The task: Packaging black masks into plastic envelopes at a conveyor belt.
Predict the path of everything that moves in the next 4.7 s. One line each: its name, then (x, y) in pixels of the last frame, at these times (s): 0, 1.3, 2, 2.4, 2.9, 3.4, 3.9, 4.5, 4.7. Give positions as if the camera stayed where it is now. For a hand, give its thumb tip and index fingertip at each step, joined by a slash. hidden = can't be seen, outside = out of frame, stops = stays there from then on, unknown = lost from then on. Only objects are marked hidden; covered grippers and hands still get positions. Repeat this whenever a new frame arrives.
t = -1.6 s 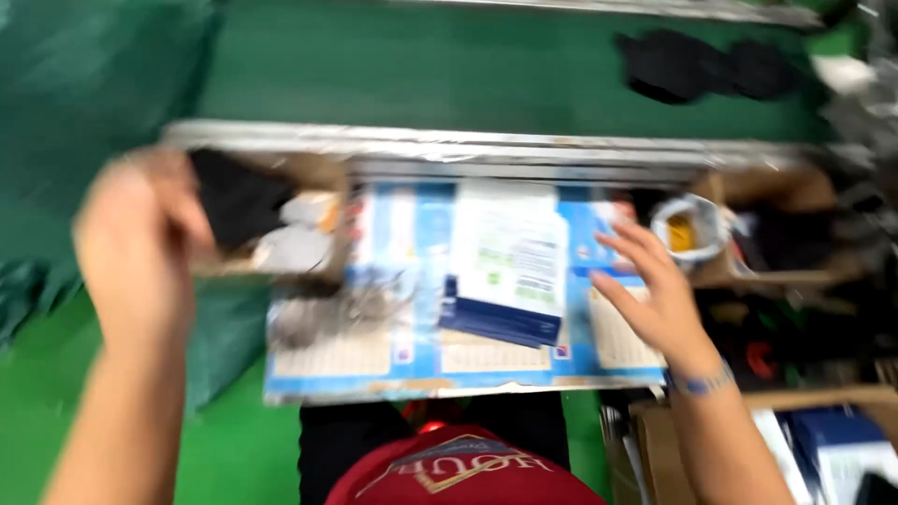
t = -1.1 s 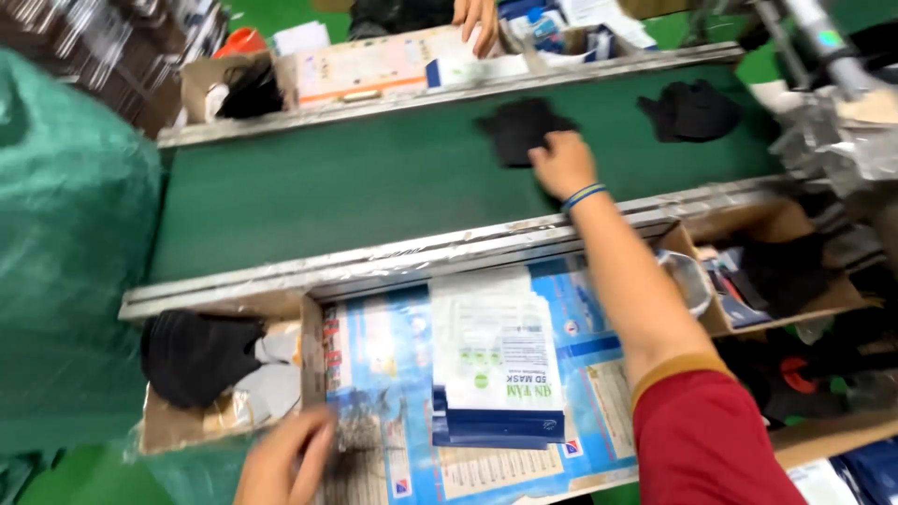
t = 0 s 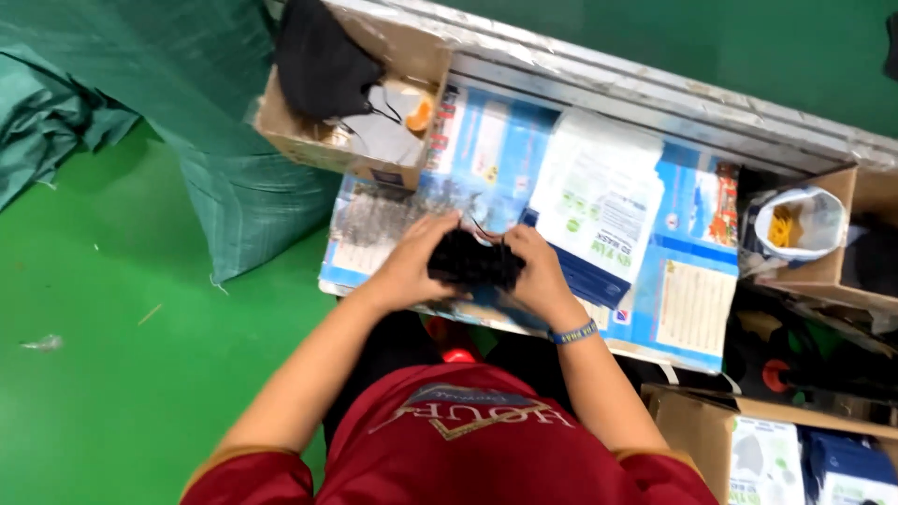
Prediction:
bunch of black masks: (473, 261) (564, 334) (562, 339) (542, 282) (522, 243) (495, 270) hidden hidden hidden
white and navy plastic envelope: (589, 231) (604, 201) (601, 209) (607, 210) (598, 224) (569, 263) (525, 389) (523, 349) (534, 339)
left hand: (454, 285)/(455, 217) (546, 338)/(549, 317) (546, 336)/(552, 315) (528, 266)/(546, 241) (531, 244)/(533, 239) (514, 269)/(529, 258) (543, 407)/(550, 390) (514, 321)/(505, 301) (516, 322)/(503, 318)
right hand: (488, 269)/(488, 245) (581, 263)/(585, 254) (572, 249)/(563, 231) (590, 248)/(574, 233) (537, 267)/(543, 223) (522, 306)/(525, 264) (524, 398)/(518, 326) (536, 316)/(536, 313) (571, 319)/(567, 315)

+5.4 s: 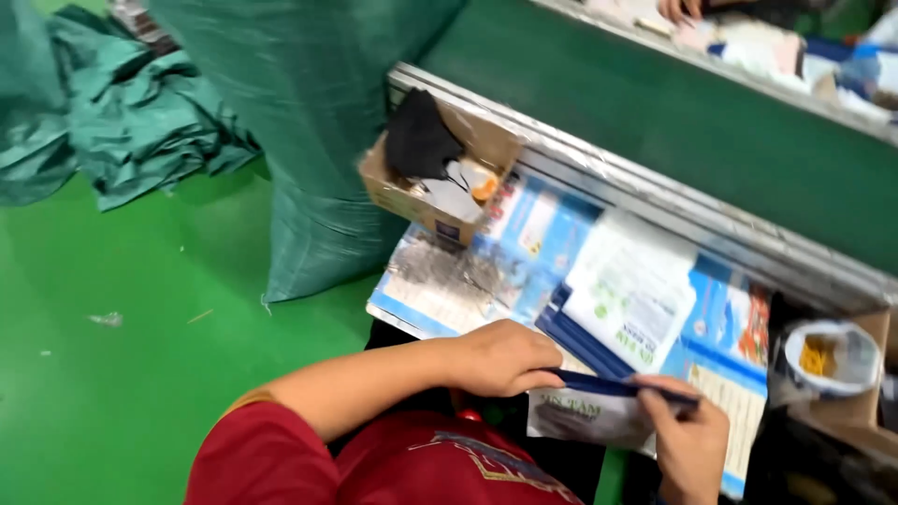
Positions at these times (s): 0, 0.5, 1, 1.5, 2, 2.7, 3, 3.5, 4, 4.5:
white and navy plastic envelope: (595, 412) (603, 403) outside hidden hidden hidden hidden hidden hidden hidden
bunch of black masks: hidden hidden outside outside outside (702, 78) (701, 80) (616, 277) (509, 332) (556, 340)
left hand: (557, 389)/(543, 370) (559, 388)/(557, 362) (468, 52)/(486, 68) (474, 291)/(479, 270) (464, 323)/(465, 300) (616, 143)/(583, 127) (646, 118)/(609, 78) (541, 296)/(557, 205) (501, 348)/(506, 295) (512, 363)/(520, 313)
right hand: (649, 395)/(649, 385) (654, 404)/(658, 390) (765, 386)/(741, 387) (673, 368)/(685, 360) outside (679, 130)/(698, 120) (650, 134)/(668, 122) (570, 310)/(569, 274) (509, 360)/(526, 315) (524, 368)/(530, 342)

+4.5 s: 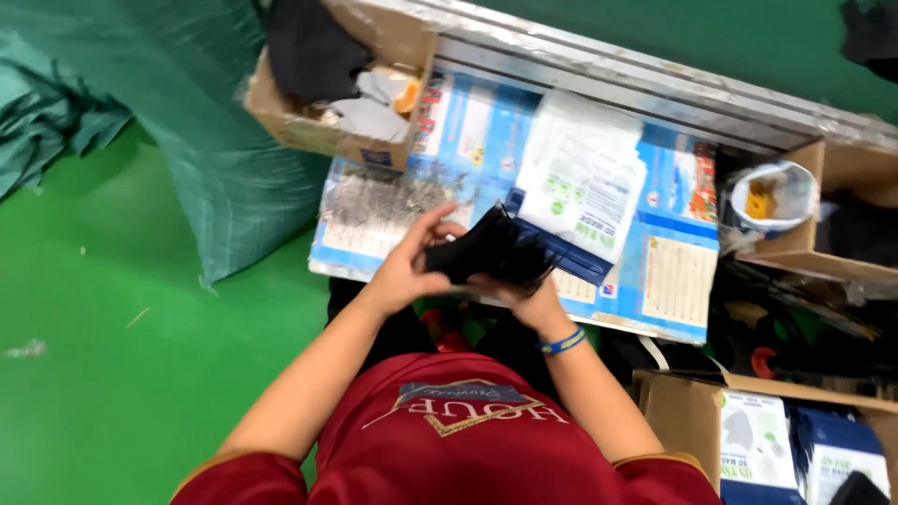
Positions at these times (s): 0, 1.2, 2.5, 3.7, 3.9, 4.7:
bunch of black masks: (491, 252) (534, 325) (461, 292) (467, 286) (458, 279) (520, 272)
white and navy plastic envelope: (581, 208) (580, 195) (565, 221) (588, 242) (565, 237) (604, 238)
left hand: (464, 285)/(462, 233) (536, 324)/(539, 303) (508, 240)/(512, 221) (515, 248)/(525, 229) (507, 245)/(519, 231) (532, 259)/(544, 239)
right hand: (478, 286)/(479, 259) (566, 244)/(561, 223) (513, 259)/(523, 215) (528, 262)/(539, 222) (521, 265)/(527, 222) (577, 243)/(564, 231)

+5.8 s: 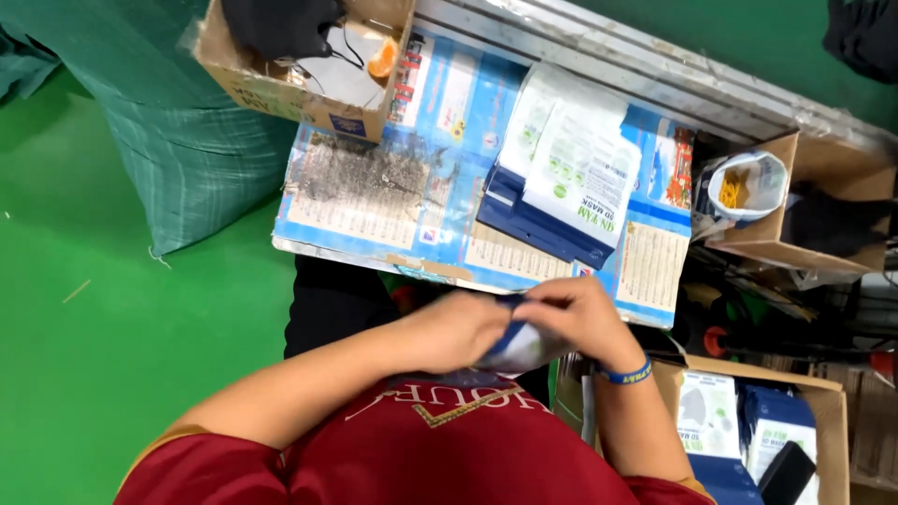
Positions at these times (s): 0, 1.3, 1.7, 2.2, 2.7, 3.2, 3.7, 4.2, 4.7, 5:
bunch of black masks: hidden outside outside outside (523, 131) (458, 222) (466, 218) (526, 297) (523, 305) (512, 307)
white and navy plastic envelope: (575, 192) (575, 192) (575, 192) (575, 192) (575, 192) (575, 192) (597, 173) (586, 167) stops
left hand: (502, 340)/(508, 337) (388, 158)/(384, 129) (397, 184)/(400, 165) outside (478, 172)/(479, 48) (440, 225)/(445, 176) (432, 250)/(431, 238) (520, 306)/(523, 292) stops
right hand: (520, 316)/(518, 303) (631, 135)/(649, 104) (728, 12)/(756, 13) outside (514, 179)/(509, 130) (458, 238)/(452, 208) (578, 241)/(580, 222) (560, 242)/(563, 230) (576, 225)/(578, 220) (571, 227)/(573, 209)

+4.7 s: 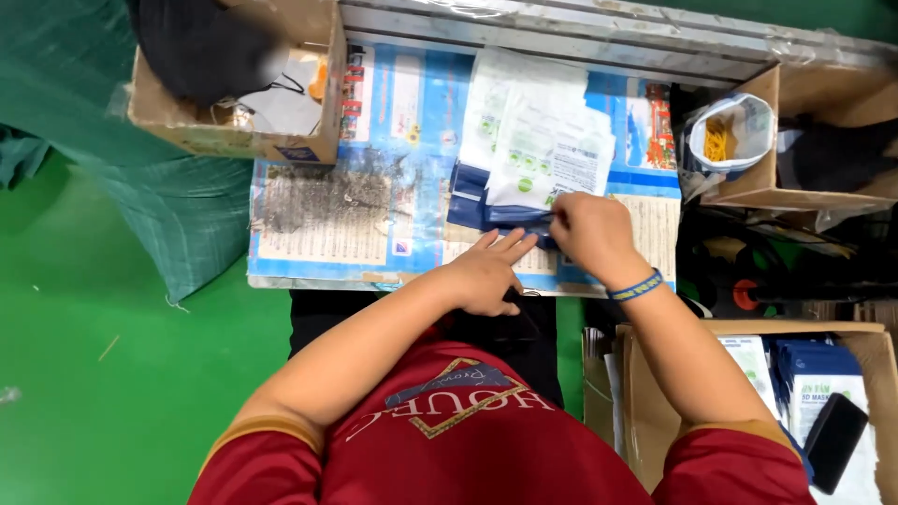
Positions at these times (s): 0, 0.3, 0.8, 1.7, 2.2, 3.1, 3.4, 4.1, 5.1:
bunch of black masks: (502, 323) (493, 325) (490, 253) (446, 227) hidden hidden hidden hidden hidden
white and navy plastic envelope: (547, 166) (542, 163) (547, 178) (528, 249) (477, 360) (541, 338) (529, 331) (531, 317) hidden
left hand: (513, 315)/(516, 299) (514, 315)/(519, 297) (486, 228)/(506, 209) (472, 240)/(491, 226) (484, 346)/(494, 336) (491, 301)/(480, 291) (483, 300)/(482, 273) (495, 306)/(483, 288) (359, 214)/(349, 185)
right hand: (555, 223)/(556, 217) (549, 228)/(547, 209) (548, 216)/(533, 213) (479, 262)/(477, 220) (484, 331)/(476, 304) (579, 285)/(574, 282) (561, 290)/(553, 279) (562, 268)/(566, 256) (545, 231)/(534, 240)

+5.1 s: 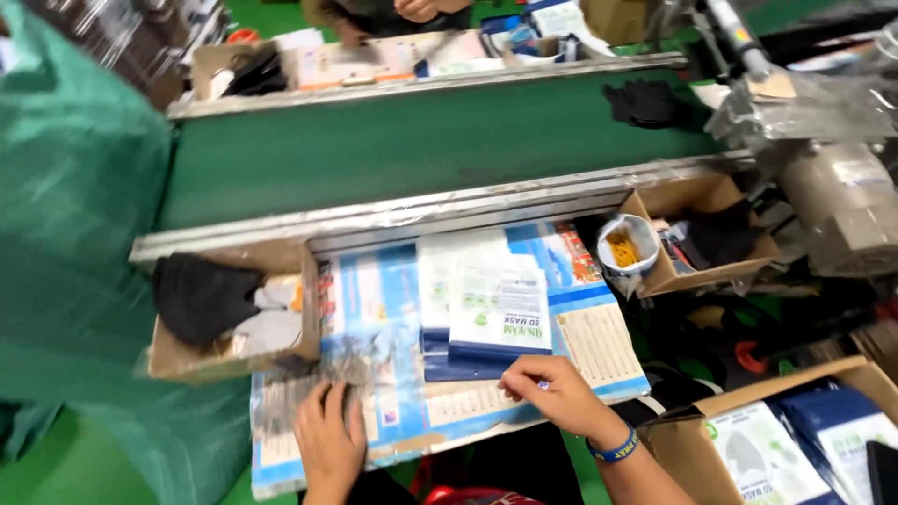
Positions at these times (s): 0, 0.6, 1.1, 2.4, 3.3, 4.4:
bunch of black masks: hidden (631, 101) (631, 101) (404, 121) (408, 270) (388, 426)
stack of plastic envelopes: (481, 304) (477, 301) (470, 314) stops
left hand: (353, 404)/(339, 380) (369, 377)/(349, 353) (445, 295)/(414, 273) (385, 295)/(372, 277) (412, 292)/(372, 221) (374, 429)/(356, 390)
right hand: (511, 374)/(506, 384) (515, 337)/(552, 299) (503, 314)/(517, 286) (418, 159)/(435, 143) (441, 273)/(432, 262) (397, 429)/(390, 405)

